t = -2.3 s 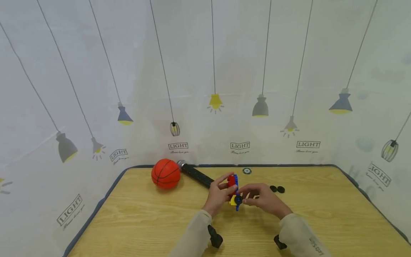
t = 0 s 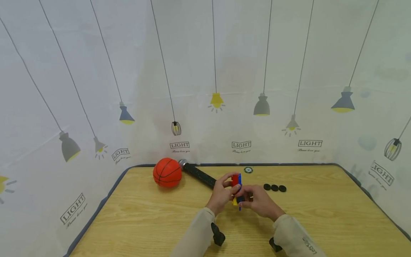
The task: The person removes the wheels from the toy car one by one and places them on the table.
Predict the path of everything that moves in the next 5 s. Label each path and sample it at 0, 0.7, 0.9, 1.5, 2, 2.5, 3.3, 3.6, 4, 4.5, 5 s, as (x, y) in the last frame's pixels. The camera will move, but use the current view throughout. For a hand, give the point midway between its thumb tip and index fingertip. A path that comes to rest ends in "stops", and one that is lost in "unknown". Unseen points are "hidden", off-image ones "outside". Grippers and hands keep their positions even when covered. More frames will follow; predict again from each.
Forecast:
red, yellow and blue toy car: (238, 191) (239, 193) (239, 193) (235, 194) (232, 192) stops
small black toy wheel: (241, 199) (241, 202) (241, 202) (243, 197) (248, 194) (256, 193) (275, 189) (283, 188) (292, 186) (291, 189) (290, 189)
right hand: (236, 197) (236, 200) (237, 200) (238, 197) (244, 190) (252, 190) (270, 187) (278, 186) (287, 185) stops

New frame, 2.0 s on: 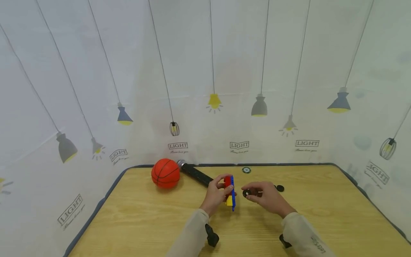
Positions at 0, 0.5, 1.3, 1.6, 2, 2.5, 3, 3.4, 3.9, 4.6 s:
small black toy wheel: (246, 193) (254, 193) (273, 189) (281, 188) (290, 186) (288, 188) stops
right hand: (242, 190) (250, 190) (268, 187) (276, 186) (284, 185) (284, 186) (284, 186) (284, 185) (287, 183) (264, 177)

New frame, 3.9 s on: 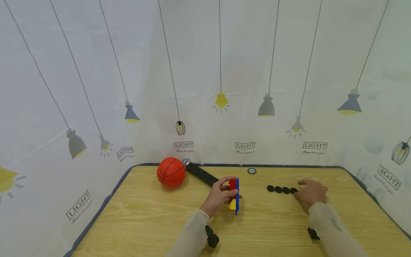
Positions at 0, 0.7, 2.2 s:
red, yellow and blue toy car: (234, 196) (236, 194) (244, 193)
right hand: (293, 185) (270, 179) (253, 189)

